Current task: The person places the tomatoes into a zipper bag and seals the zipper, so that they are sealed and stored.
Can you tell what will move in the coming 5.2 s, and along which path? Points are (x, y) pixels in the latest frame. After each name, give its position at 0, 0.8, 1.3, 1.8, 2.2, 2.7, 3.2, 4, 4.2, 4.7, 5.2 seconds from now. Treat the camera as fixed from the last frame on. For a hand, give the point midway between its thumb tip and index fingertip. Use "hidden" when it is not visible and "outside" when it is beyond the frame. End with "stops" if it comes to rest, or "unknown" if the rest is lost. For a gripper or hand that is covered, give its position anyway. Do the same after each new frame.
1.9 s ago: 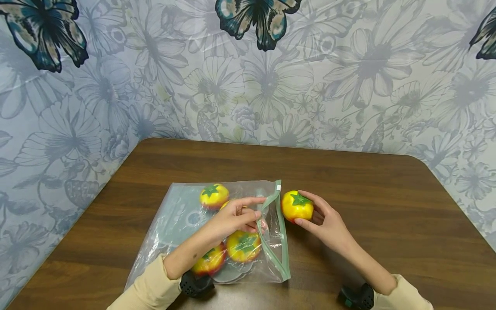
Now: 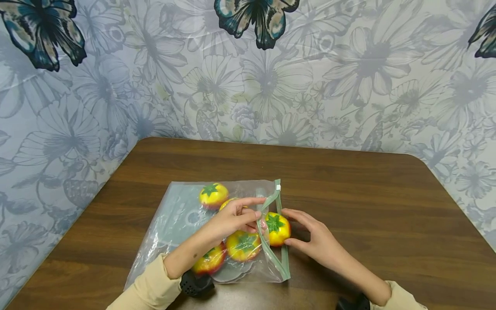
yellow-red tomato: (276, 229) (270, 228) (267, 224) (263, 219) (265, 218) (265, 218) (265, 218) (263, 207) (265, 204) (269, 201) (265, 197)
clear zipper bag with green seal: (214, 233) (214, 233) (214, 232) (213, 233) (213, 232) (214, 233) (215, 233) (221, 245) (228, 241) (245, 246) (251, 245)
left hand: (264, 210) (264, 209) (264, 209) (264, 208) (265, 209) (265, 209) (266, 209) (246, 146) (253, 162) (245, 174) (233, 172)
right hand: (283, 229) (280, 230) (276, 229) (273, 224) (282, 227) (280, 268) (288, 277) (308, 243) (316, 235) (328, 206) (320, 201)

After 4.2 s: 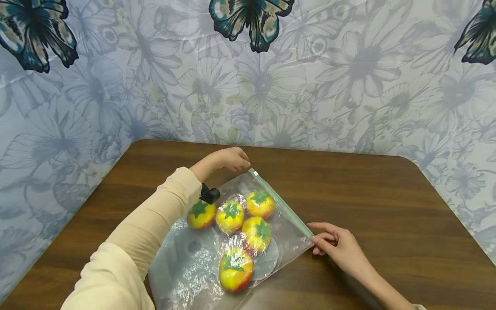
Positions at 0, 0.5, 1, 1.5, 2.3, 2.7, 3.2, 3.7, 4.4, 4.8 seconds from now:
yellow-red tomato: (260, 205) (264, 201) (261, 197) (257, 202) (259, 201) (255, 203) (253, 204) (252, 210) stops
clear zipper bag with green seal: (225, 243) (241, 247) (247, 245) stops
left hand: (249, 163) (241, 175) (229, 173) (221, 174) (223, 172) (221, 171) (221, 167) stops
right hand: (311, 234) (322, 205) (315, 201) (324, 193) (324, 185) (322, 182) (273, 152) (229, 159) (226, 165) (232, 166)

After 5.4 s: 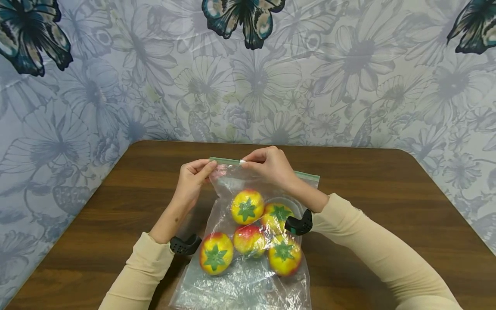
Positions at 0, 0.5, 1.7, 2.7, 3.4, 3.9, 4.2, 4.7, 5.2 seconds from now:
yellow-red tomato: (247, 208) (246, 208) (241, 210) (240, 212) (239, 216) (236, 214) (235, 215) (240, 213) (240, 213)
left hand: (216, 162) (214, 163) (210, 161) (209, 161) (208, 161) (205, 160) (205, 160) (199, 176) (189, 254)
right hand: (241, 165) (251, 167) (280, 171) (297, 173) (301, 171) (306, 171) (311, 172) (309, 172) (313, 177)

